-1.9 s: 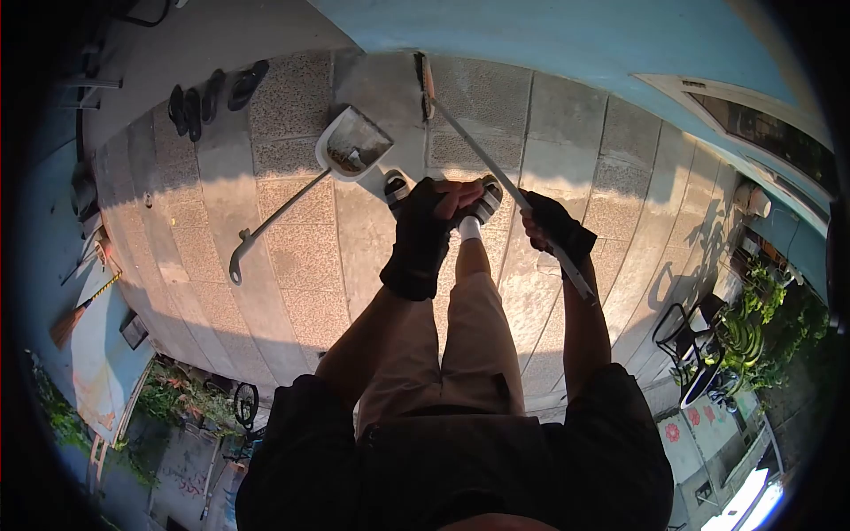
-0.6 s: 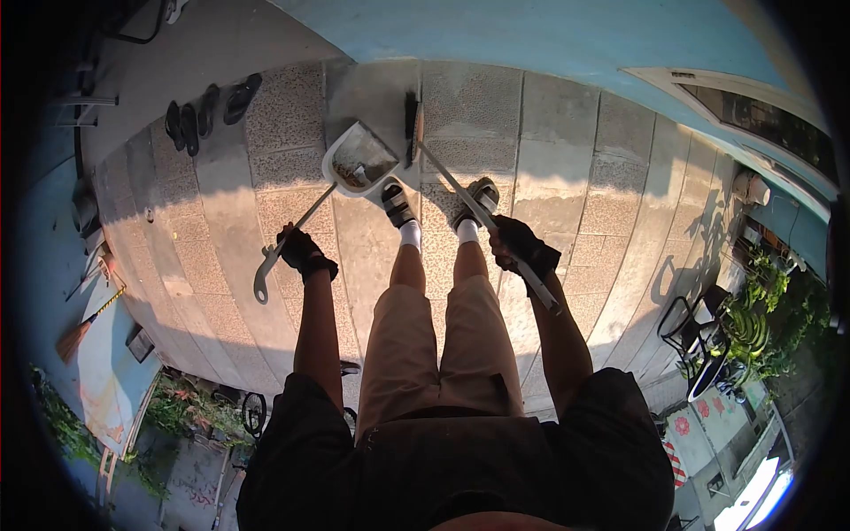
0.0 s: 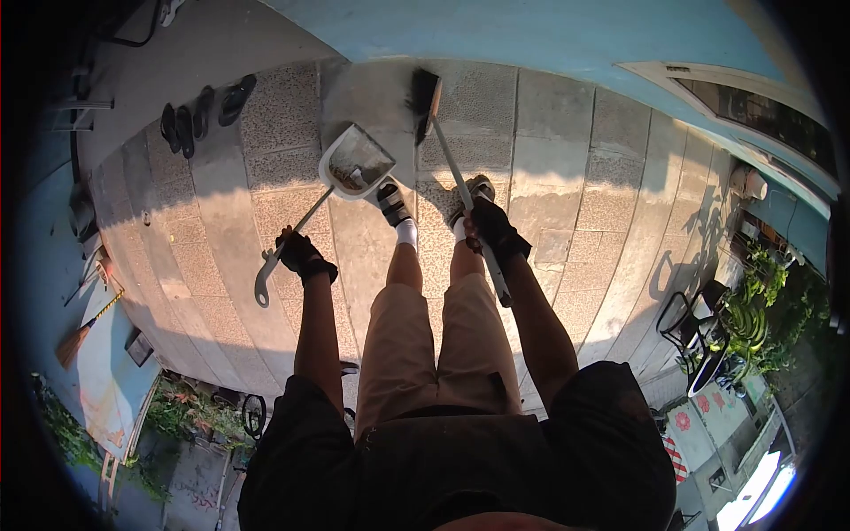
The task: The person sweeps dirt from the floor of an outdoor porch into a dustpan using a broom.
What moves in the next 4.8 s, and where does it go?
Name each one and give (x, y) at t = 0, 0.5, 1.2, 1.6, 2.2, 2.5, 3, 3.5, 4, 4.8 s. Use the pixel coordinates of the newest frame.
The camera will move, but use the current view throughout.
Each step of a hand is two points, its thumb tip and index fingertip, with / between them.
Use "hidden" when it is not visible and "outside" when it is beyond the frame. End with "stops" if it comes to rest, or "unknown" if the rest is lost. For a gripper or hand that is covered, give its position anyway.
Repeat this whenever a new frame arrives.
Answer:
white long-handled dustpan: (353, 165) (353, 163) (384, 139) (415, 109) (432, 109) (433, 111) (430, 116) (420, 121) (418, 114) (419, 144)
broom with grey handle and black bristles: (450, 159) (448, 159) (542, 154) (508, 169) (512, 176) (512, 157) (520, 186) (474, 185) (480, 180) (559, 195)
left hand: (285, 229)/(291, 231) (283, 228)/(289, 227) (312, 169)/(318, 174) (365, 112)/(366, 121) (406, 89)/(400, 97) (407, 92)/(400, 100) (405, 100)/(398, 106) (404, 104)/(398, 107) (395, 107)/(390, 105) (304, 181)/(318, 186)
right hand: (472, 206)/(472, 216) (485, 212)/(480, 214) (539, 217)/(536, 213) (526, 251)/(524, 247) (534, 257)/(532, 234) (519, 223)/(518, 206) (524, 244)/(525, 225) (505, 246)/(502, 233) (493, 245)/(496, 221) (589, 283)/(588, 267)

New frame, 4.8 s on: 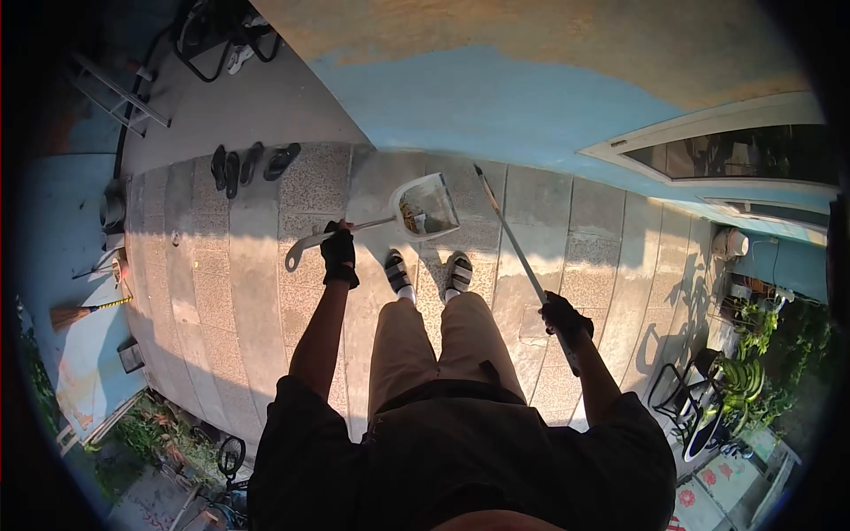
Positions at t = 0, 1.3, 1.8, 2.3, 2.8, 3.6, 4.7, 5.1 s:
white long-handled dustpan: (421, 210) (375, 298) (372, 311) (325, 270) (276, 232) (243, 123) (295, 3) outside
broom with grey handle and black bristles: (515, 246) (459, 373) (401, 407) (336, 383) (265, 352) (202, 221) (232, 50) (240, 12)
left hand: (343, 220)/(350, 227) (293, 254)/(295, 260) (285, 232)/(289, 237) (265, 177)/(271, 182) (228, 148)/(230, 153) (225, 59)/(227, 59) outside outside
right hand: (541, 310)/(541, 300) (450, 393)/(446, 396) (391, 429)/(387, 430) (314, 400)/(311, 400) (249, 371)/(247, 373) (183, 249)/(183, 252) (209, 74)/(209, 80) (218, 28)/(216, 35)

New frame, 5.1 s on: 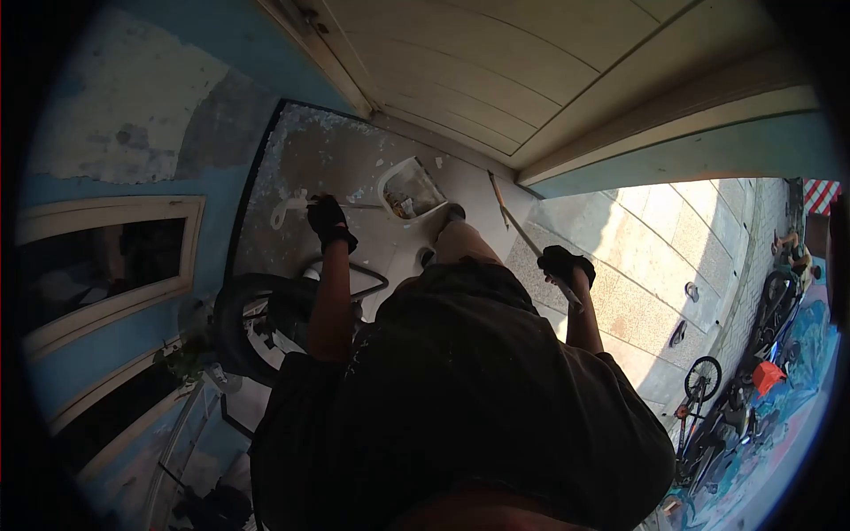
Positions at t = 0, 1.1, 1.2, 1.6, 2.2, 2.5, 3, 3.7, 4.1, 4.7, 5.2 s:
white long-handled dustpan: (406, 192) (315, 131) (313, 129) (310, 128) (278, 120) (271, 120) (269, 125) (276, 117) (283, 120) (269, 115) (269, 117)
broom with grey handle and black bristles: (522, 234) (404, 198) (406, 200) (408, 179) (346, 158) (332, 142) (299, 146) (319, 145) (312, 142) (308, 141) (290, 154)
left hand: (325, 192)/(327, 196) (266, 120)/(268, 125) (263, 121)/(265, 124) (246, 125)/(247, 127) (236, 110)/(237, 116) (227, 113)/(228, 116) (230, 122)/(231, 123) (240, 108)/(243, 112) (250, 113)/(253, 117) (246, 108)/(247, 111) (245, 108)/(246, 111)
right hand: (545, 258)/(548, 264) (404, 220)/(403, 226) (404, 219)/(403, 223) (380, 199)/(381, 202) (329, 183)/(324, 187) (312, 165)/(314, 171) (278, 180)/(278, 182) (296, 174)/(295, 178) (281, 178)/(285, 180) (277, 188)/(288, 186) (271, 201)/(282, 198)

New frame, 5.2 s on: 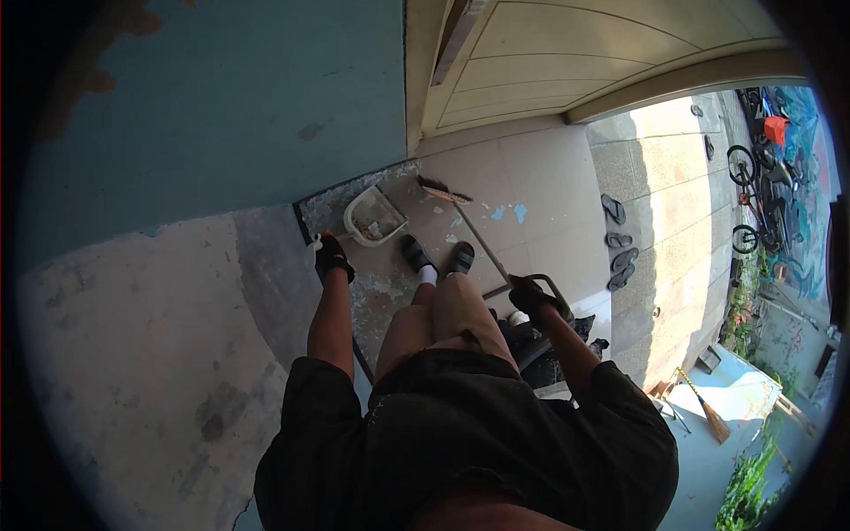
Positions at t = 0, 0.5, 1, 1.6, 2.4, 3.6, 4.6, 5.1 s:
white long-handled dustpan: (372, 219) (377, 211) (390, 208) (395, 218) (397, 220) (498, 170) (503, 155) (508, 158)
broom with grey handle and black bristles: (474, 232) (480, 230) (555, 239) (485, 227) (479, 212) (592, 157) (605, 161) (578, 187)
left hand: (328, 232)/(328, 235) (333, 222)/(334, 224) (335, 225)/(335, 226) (331, 235)/(332, 235) (326, 246)/(326, 250) (422, 207)/(419, 203) (442, 187)/(437, 182) (462, 197)/(450, 194)
right hand: (515, 289)/(511, 278) (519, 277)/(514, 269) (541, 273)/(540, 275) (513, 285)/(510, 282) (495, 267)/(495, 268) (575, 177)/(576, 179) (596, 191)/(597, 192) (581, 238)/(579, 236)

